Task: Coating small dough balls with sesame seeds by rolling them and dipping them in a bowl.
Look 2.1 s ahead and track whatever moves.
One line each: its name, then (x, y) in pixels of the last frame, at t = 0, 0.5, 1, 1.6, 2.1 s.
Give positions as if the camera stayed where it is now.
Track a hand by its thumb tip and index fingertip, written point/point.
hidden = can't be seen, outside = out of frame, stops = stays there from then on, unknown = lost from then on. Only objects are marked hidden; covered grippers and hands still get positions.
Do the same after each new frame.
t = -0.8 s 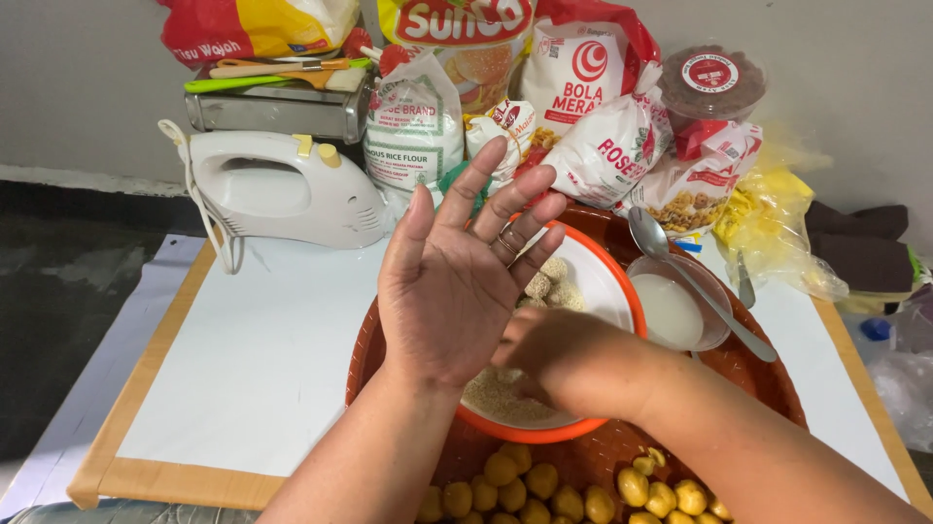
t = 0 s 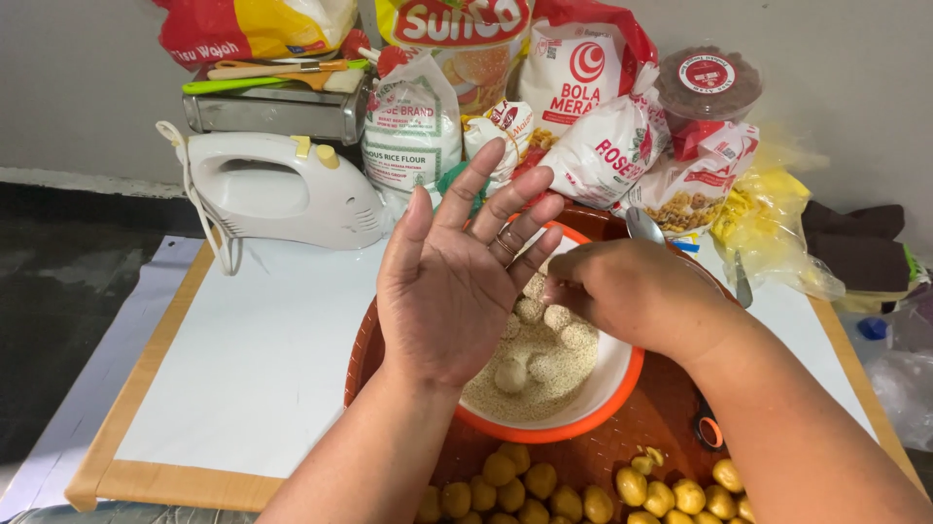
right hand: (562, 294)/(571, 302) (573, 260)/(544, 257) (546, 236)/(527, 260) (569, 304)/(546, 321) (582, 335)/(549, 338)

